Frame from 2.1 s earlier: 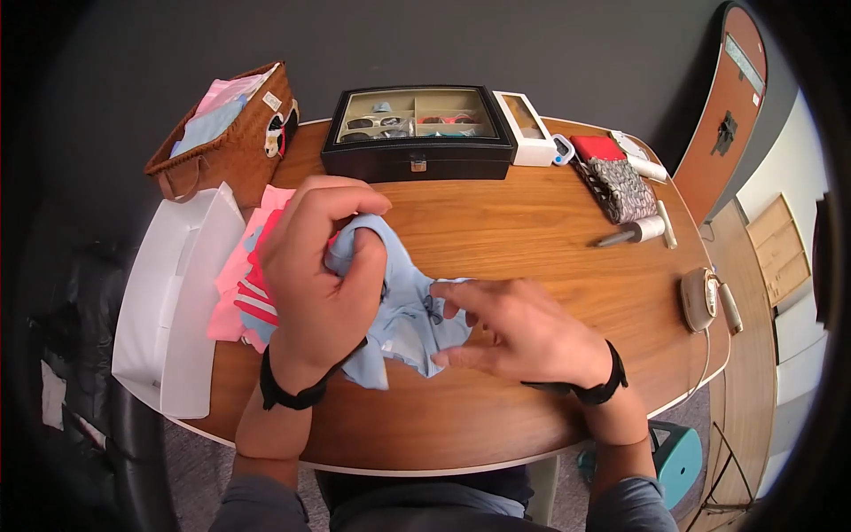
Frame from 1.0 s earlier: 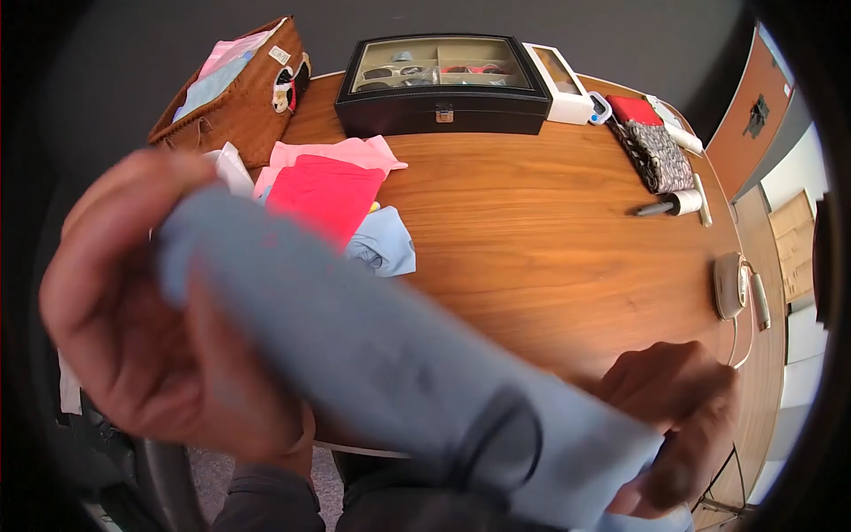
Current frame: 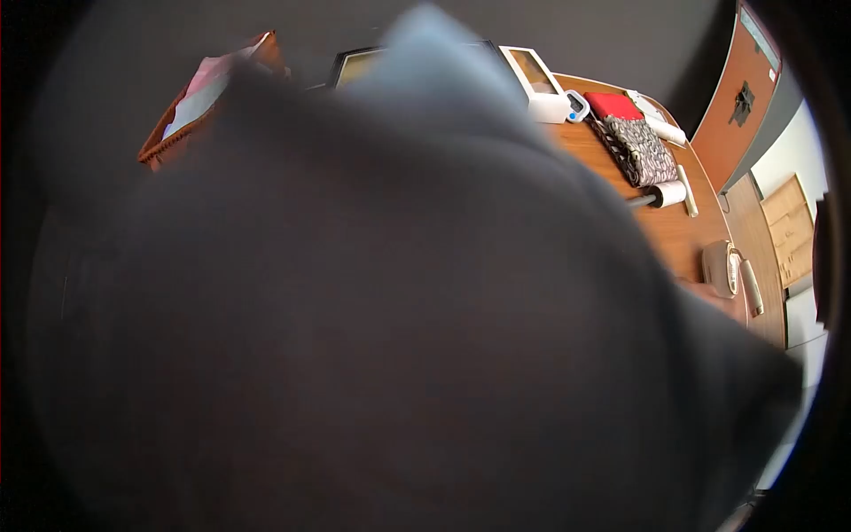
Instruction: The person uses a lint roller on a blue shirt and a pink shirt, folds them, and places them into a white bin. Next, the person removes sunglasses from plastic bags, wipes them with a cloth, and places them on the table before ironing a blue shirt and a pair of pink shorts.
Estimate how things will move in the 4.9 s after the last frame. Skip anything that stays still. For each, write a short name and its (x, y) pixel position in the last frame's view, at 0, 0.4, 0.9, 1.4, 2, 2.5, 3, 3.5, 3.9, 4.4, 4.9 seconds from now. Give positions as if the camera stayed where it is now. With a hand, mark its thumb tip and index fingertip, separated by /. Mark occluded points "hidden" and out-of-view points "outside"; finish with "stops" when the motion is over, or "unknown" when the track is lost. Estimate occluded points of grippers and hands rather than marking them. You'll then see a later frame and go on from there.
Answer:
light blue patterned shirt: (425, 306) (462, 441) (598, 460) (604, 453) (538, 299) (511, 303) (507, 282) (511, 278) (515, 287) stops
small cream corded iron: (722, 269) (722, 269) (722, 269) (722, 269) (722, 269) (722, 269) (722, 269) (722, 269) (722, 269) (720, 274) (706, 248)
left hand: (514, 382)/(549, 272) (514, 438)/(584, 372) (423, 515)/(536, 400) (438, 443)/(490, 412) (401, 234)/(386, 233) (426, 305)/(431, 262) (447, 364)/(455, 268) (444, 313)/(446, 256) (439, 332)/(443, 262) (435, 332)/(443, 260) (435, 332)/(434, 249)
right hand: (538, 392)/(587, 311) (501, 403)/(496, 334) (732, 365)/(711, 345) (796, 374)/(709, 453) (680, 175)/(670, 198) (596, 222)/(591, 202) (523, 261)/(548, 190) (523, 353)/(539, 268) (620, 330)/(644, 274) (728, 268)/(741, 288) (715, 245)/(730, 261)

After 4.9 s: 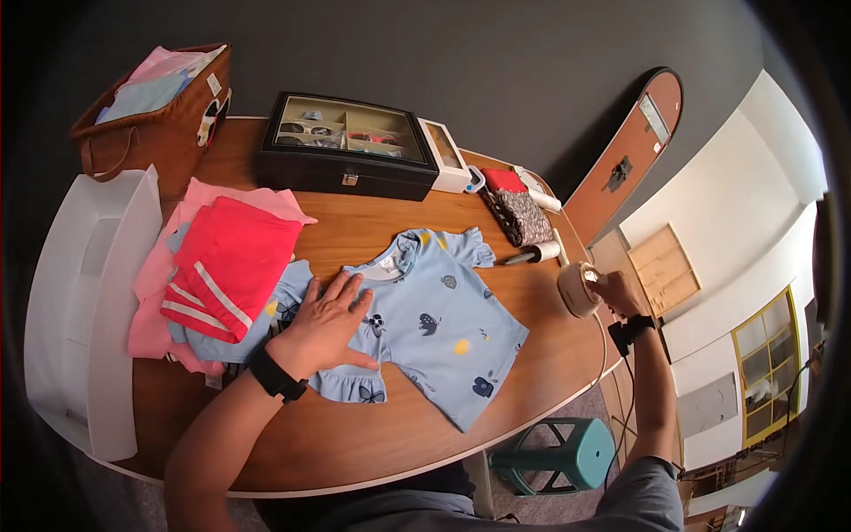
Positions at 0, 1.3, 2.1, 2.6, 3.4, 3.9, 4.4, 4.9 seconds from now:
small cream corded iron: (580, 289) (441, 253) (444, 254) (470, 278) (508, 323) (498, 300) (504, 295) (510, 285)
left hand: (371, 366)/(365, 293) (389, 342)/(389, 277) (404, 328)/(405, 265) unknown
right hand: (589, 284)/(603, 295) (442, 236)/(472, 253) (444, 231)/(457, 234) (472, 262)/(488, 261) (526, 316)/(542, 318) (513, 291)/(526, 290) (511, 288)/(525, 287) (513, 284)/(526, 284)

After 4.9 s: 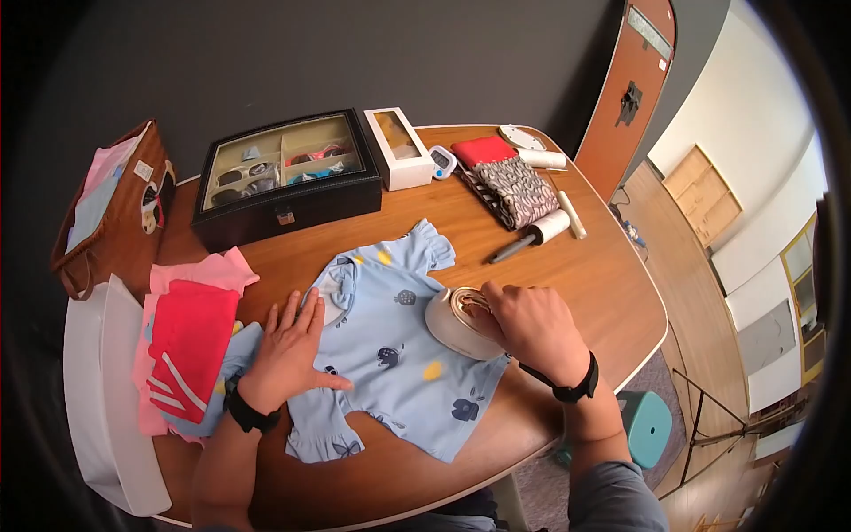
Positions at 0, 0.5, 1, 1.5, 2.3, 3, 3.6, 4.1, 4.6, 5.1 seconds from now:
small cream corded iron: (465, 322) (462, 317) (468, 324) (500, 288) (473, 304) (483, 271) (387, 255) (431, 218) (355, 305) (433, 312)
right hand: (480, 309)/(502, 304) (480, 311)/(500, 303) (484, 312)/(503, 304) (514, 266)/(525, 265) (483, 287)/(501, 281) (483, 253)/(511, 248) (377, 228)/(410, 230) (428, 186)/(448, 188) (349, 285)/(379, 278) (431, 295)/(463, 289)

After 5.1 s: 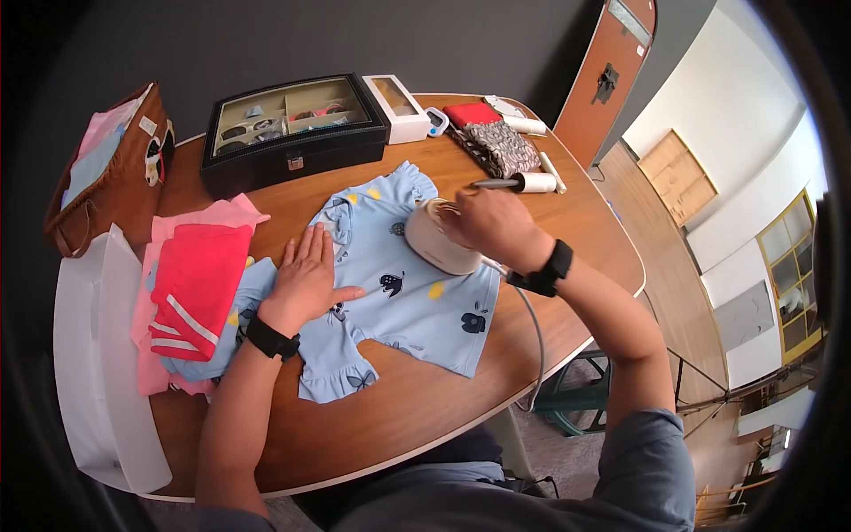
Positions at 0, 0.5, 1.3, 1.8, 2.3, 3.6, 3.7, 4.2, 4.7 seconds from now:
light blue patterned shirt: (396, 285) (396, 285) (396, 285) (396, 285) (393, 317) (383, 290) (362, 296) stops
small cream corded iron: (441, 235) (472, 248) (461, 240) (454, 303) (403, 267) (383, 230) (383, 231) (430, 301) (466, 318)
left hand: (361, 293)/(323, 234) (359, 295)/(322, 235) (365, 324)/(355, 246) (360, 293)/(358, 262) (369, 340)/(343, 280) (364, 280)/(349, 235) (359, 272)/(349, 232) (355, 275)/(342, 232) (354, 276)/(340, 233)
right hand: (441, 218)/(467, 215) (481, 227)/(507, 230) (471, 219)/(496, 223) (472, 296)/(492, 280) (415, 257)/(429, 238) (383, 211)/(409, 205) (381, 212)/(406, 203) (450, 295)/(471, 280) (490, 316)/(497, 296)

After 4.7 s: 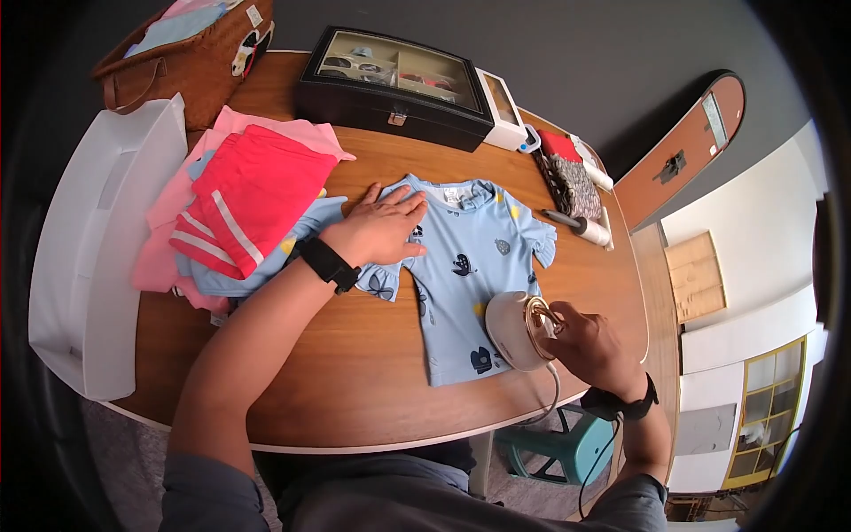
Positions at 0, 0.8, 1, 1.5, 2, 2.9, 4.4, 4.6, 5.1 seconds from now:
small cream corded iron: (521, 330) (441, 236) (447, 268) (464, 363) (459, 329) (441, 359) (417, 230) (431, 246) (419, 233)
left hand: (420, 251)/(419, 204) (429, 192)/(421, 185) (428, 198)/(416, 188) (418, 211)/(421, 196) (409, 217)/(419, 204) (425, 212)/(411, 185) (402, 153)/(405, 170) (418, 192)/(400, 182) (411, 365)/(416, 342)
right hand: (546, 336)/(555, 320) (463, 229)/(472, 212) (473, 267)/(478, 247) (496, 384)/(494, 346) (493, 343)/(493, 308) (490, 379)/(465, 338) (432, 218)/(446, 206) (436, 217)/(448, 207) (436, 224)/(438, 199)

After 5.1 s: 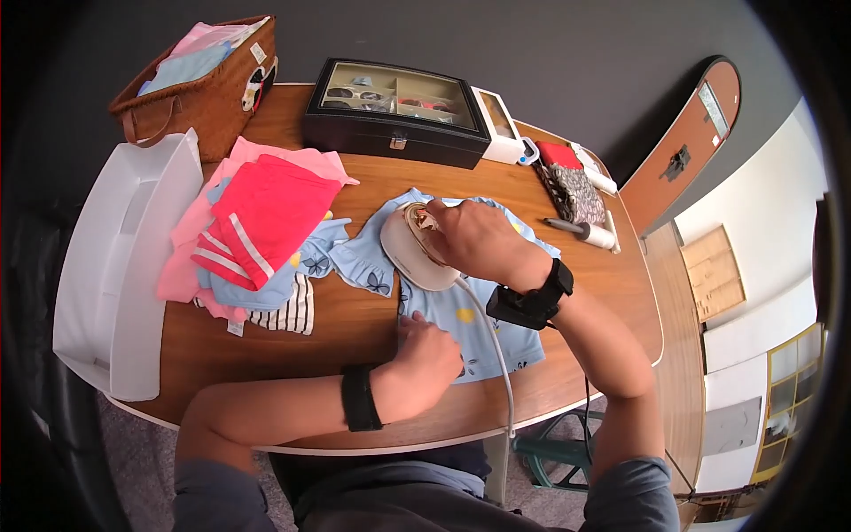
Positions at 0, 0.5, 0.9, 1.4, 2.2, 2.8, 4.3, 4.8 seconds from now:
small cream corded iron: (419, 246) (381, 266) (414, 215) (428, 178) (446, 231) (463, 220) (522, 206) (522, 232)
left hand: (419, 370)/(424, 349) (431, 372)/(441, 342) (432, 373)/(444, 344) (433, 379)/(444, 350) (445, 353)/(427, 283) (443, 347)/(424, 274) stops
right hand: (434, 237)/(435, 214) (396, 256)/(402, 236) (421, 193)/(431, 183) (447, 171)/(455, 158) (460, 215)/(472, 205) (475, 201)/(487, 196) (536, 187)/(546, 191) (542, 226)/(552, 225)

